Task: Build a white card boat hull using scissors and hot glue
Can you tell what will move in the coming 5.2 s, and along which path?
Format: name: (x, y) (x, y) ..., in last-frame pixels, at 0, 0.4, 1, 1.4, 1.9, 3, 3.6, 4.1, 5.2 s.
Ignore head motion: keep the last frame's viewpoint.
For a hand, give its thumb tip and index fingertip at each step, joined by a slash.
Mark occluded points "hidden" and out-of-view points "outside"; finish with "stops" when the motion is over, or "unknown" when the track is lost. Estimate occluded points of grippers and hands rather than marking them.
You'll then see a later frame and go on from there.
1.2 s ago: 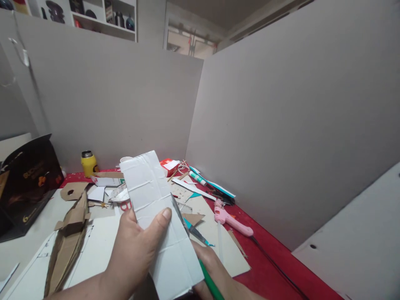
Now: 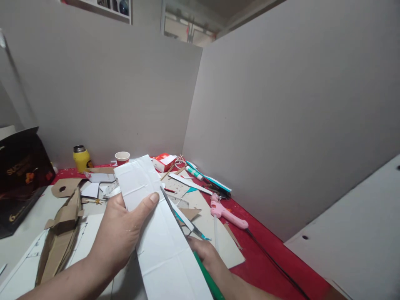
white and teal printed card strip: (157, 229) (163, 240) (164, 249) (165, 249) (168, 253) outside (163, 200) (162, 190) (145, 228)
large green and orange scissors: (191, 244) (191, 243) (188, 243) (186, 243) (188, 243) (205, 213) (248, 204) (221, 208) (189, 198)
left hand: (164, 195)/(160, 194) (172, 203)/(168, 206) (164, 194)/(158, 199) (164, 193)/(160, 196) (169, 200)/(162, 211) (195, 254)/(193, 259) (170, 205)/(177, 213) (164, 195)/(164, 193) (151, 221)/(154, 203)

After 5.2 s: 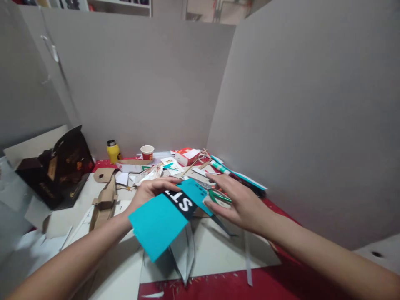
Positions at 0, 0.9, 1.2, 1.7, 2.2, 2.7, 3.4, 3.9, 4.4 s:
white and teal printed card strip: (174, 212) (195, 209) (192, 209) (184, 216) (184, 216) (183, 217) (179, 211) (195, 183) (211, 188)
left hand: (181, 206)/(183, 192) (176, 215)/(183, 211) (175, 214)/(180, 209) (182, 202)/(166, 205) (183, 205)/(171, 204) (182, 204)/(182, 203) (180, 196)/(178, 198) (170, 179)/(175, 174) (161, 191)/(166, 185)
right hand: (209, 199)/(204, 176) (198, 215)/(188, 204) (195, 219)/(186, 198) (188, 229)/(188, 213) (188, 229)/(190, 217) (189, 232)/(187, 217) (185, 223)/(179, 188) (205, 181)/(197, 179) (213, 180)/(206, 185)

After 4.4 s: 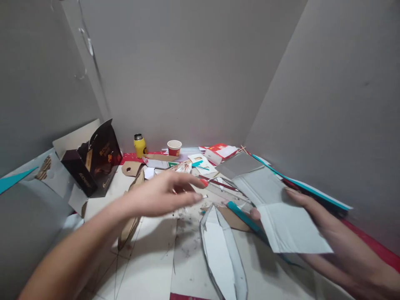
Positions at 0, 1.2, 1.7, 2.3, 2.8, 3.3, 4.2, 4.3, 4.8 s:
white and teal printed card strip: (270, 200) hidden (297, 240) (285, 244) (269, 260) (248, 256) (251, 260) (249, 262) (240, 239)
brown cardboard boat: (132, 208) (170, 206) (145, 190) (128, 179) (126, 188) stops
left hand: (204, 198)/(206, 189) (145, 213)/(148, 206) unknown

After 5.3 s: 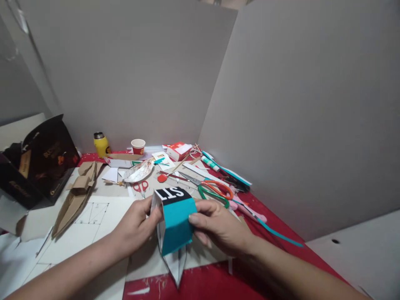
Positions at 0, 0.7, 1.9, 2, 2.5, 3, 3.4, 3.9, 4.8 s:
white and teal printed card strip: (174, 214) (175, 208) (172, 213) (172, 214) (171, 218) (171, 219) (171, 220) (170, 204) (173, 196)
left hand: (166, 207)/(172, 214) (173, 212)/(178, 210) (169, 235)/(171, 202) (167, 235)/(172, 203) (165, 240)/(171, 209) (164, 240)/(172, 209) (164, 247)/(173, 210) (167, 225)/(166, 188) (165, 206)/(164, 205)
right hand: (189, 218)/(188, 227) (186, 222)/(183, 223) (177, 201)/(180, 212) (177, 202)/(178, 212) (176, 207)/(174, 215) (176, 207)/(172, 212) (176, 209)/(168, 206) (181, 200)/(173, 191) (195, 194)/(175, 209)

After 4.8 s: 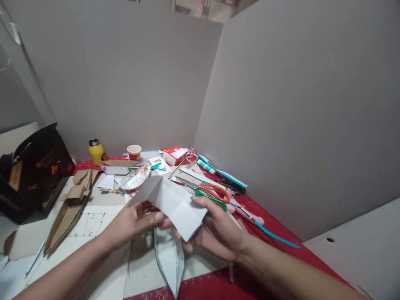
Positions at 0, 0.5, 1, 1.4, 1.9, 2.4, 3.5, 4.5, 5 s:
white and teal printed card strip: (170, 203) (171, 210) (186, 227) (187, 225) (179, 213) (177, 218) (174, 225) (165, 197) (168, 245)
white card boat hull: (169, 253) (169, 253) (169, 253) (169, 253) (169, 253) (169, 253) (164, 256) (175, 276) (175, 276)
left hand: (162, 213)/(161, 211) (151, 200)/(147, 210) (159, 228)/(172, 210) (157, 228)/(175, 210) (154, 220)/(165, 199) (158, 229)/(171, 206) (156, 242)/(172, 209) (174, 232)/(167, 245) (167, 237)/(178, 223)
right hand: (191, 199)/(172, 215) (190, 229)/(190, 234) (203, 233)/(188, 228) (195, 227)/(180, 213) (188, 216)/(174, 198) (192, 246)/(177, 202) (191, 250)/(170, 208) (175, 232)/(183, 178) (195, 201)/(185, 186)

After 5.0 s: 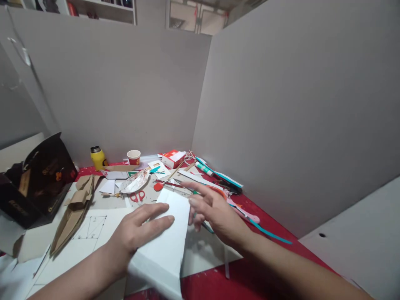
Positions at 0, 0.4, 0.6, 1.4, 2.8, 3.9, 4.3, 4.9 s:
white and teal printed card strip: (164, 240) (162, 226) (159, 237) (138, 229) (138, 235) (151, 245) (150, 250) (157, 257)
large green and orange scissors: (209, 191) (209, 191) (209, 191) (199, 194) (194, 220) (204, 235) (206, 240) (210, 242)
left hand: (162, 234)/(173, 221) (151, 200)/(156, 188) (156, 202)/(164, 199) (151, 196)/(156, 193) (149, 199)/(157, 193) (164, 216)/(166, 226) (166, 218)/(174, 226) (184, 223)/(190, 231)
right hand: (187, 200)/(179, 187) (187, 197)/(187, 193) (182, 206)/(183, 204) (210, 202)/(204, 197) (200, 242)/(196, 221) (210, 254)/(211, 245) (210, 254)/(214, 251) (210, 259)/(221, 260)

